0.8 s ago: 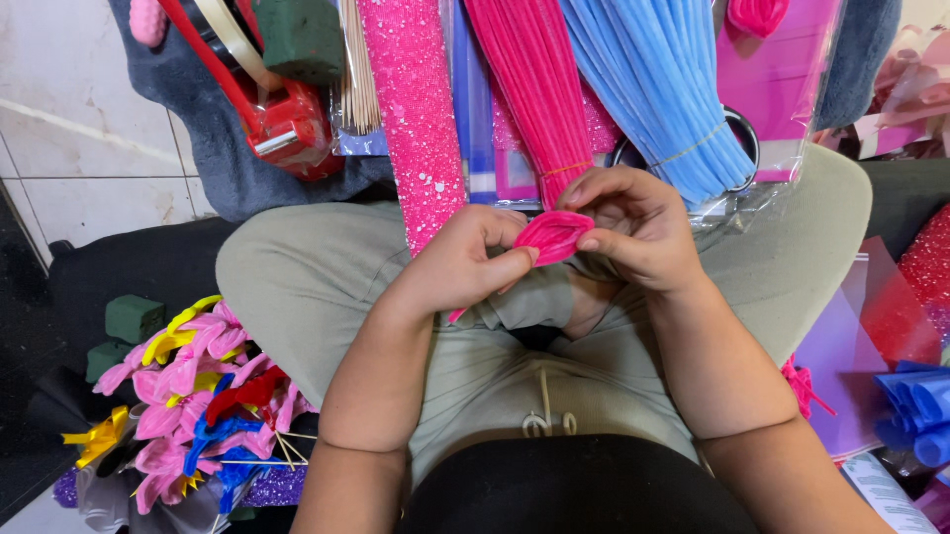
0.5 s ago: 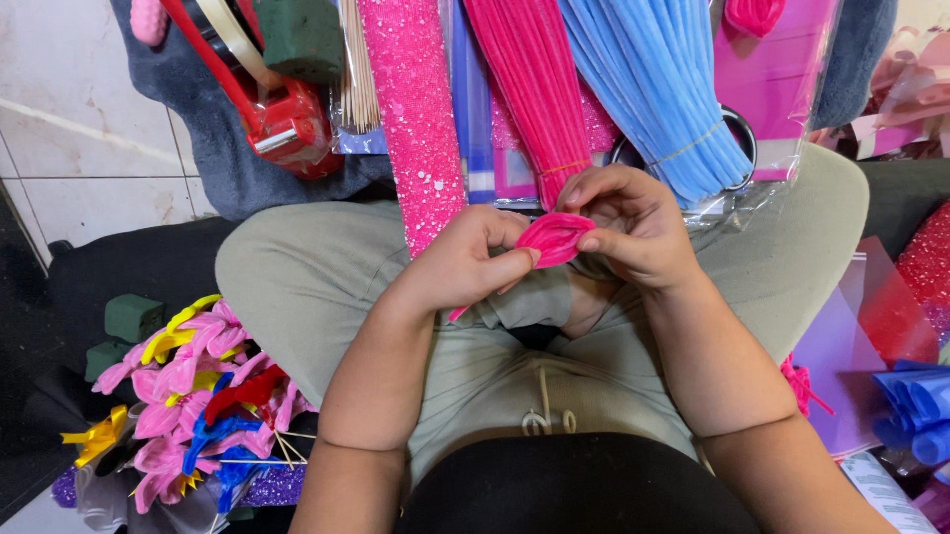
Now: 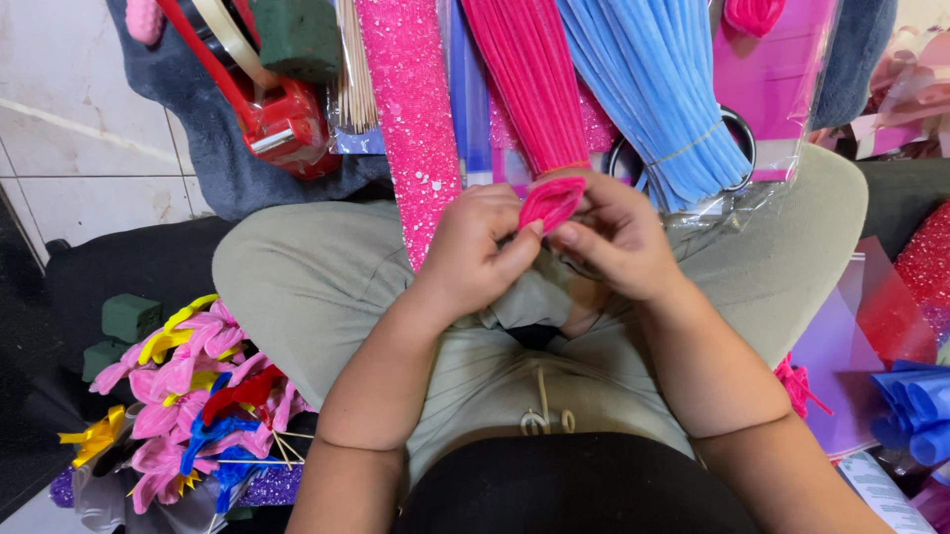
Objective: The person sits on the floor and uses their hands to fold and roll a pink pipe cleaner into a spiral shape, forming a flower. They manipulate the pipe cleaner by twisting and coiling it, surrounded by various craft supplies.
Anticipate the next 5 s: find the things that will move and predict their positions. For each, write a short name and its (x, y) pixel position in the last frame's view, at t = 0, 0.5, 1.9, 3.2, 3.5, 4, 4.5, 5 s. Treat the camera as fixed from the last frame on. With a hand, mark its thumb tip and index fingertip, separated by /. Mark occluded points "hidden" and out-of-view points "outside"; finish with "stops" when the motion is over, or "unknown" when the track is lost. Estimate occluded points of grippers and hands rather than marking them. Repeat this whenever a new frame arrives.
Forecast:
pink pipe cleaner petal: (551, 203) (562, 219) (563, 215) (551, 205) (561, 204) (557, 200) (546, 232) (612, 165)
left hand: (544, 227)/(515, 258) (558, 235)/(538, 264) (548, 236)/(528, 271) (544, 237)/(520, 269) (558, 248)/(528, 274) (543, 236)/(508, 265) (524, 252)/(492, 274) (534, 218)/(544, 234)
right hand: (556, 225)/(540, 190) (547, 215)/(527, 233) (554, 197)/(530, 165) (545, 221)/(521, 185) (549, 228)/(525, 180) (537, 209)/(523, 187) (568, 255)/(573, 242) (671, 162)/(663, 179)

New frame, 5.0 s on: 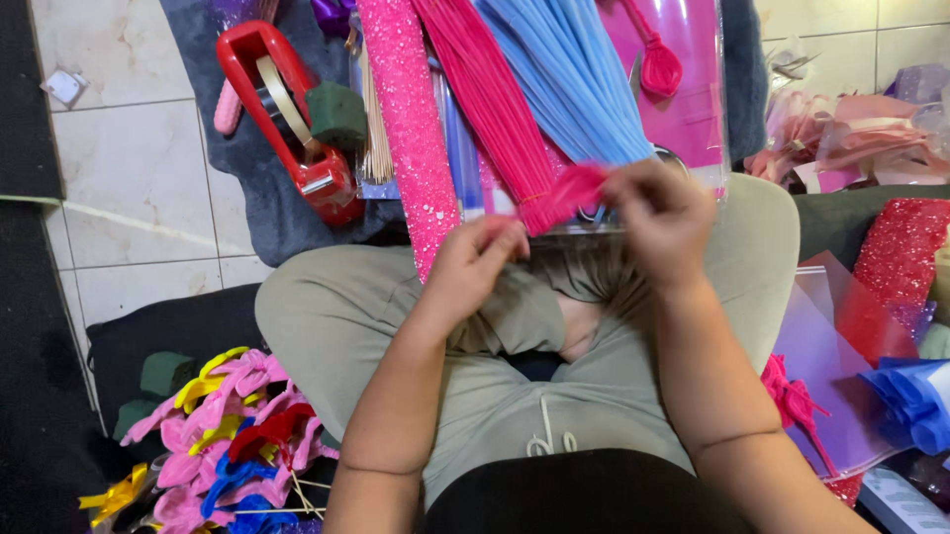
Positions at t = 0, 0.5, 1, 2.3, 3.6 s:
pink pipe cleaner petal: (576, 188) (642, 79) stops
left hand: (517, 227)/(528, 242) (522, 228)/(508, 194) (526, 233)/(515, 203) (529, 227)/(525, 224) (529, 235)/(532, 194)
right hand: (616, 176)/(611, 187) (553, 210)/(561, 195) (539, 231)/(534, 205) (536, 220)/(526, 214) (537, 219)/(530, 209)

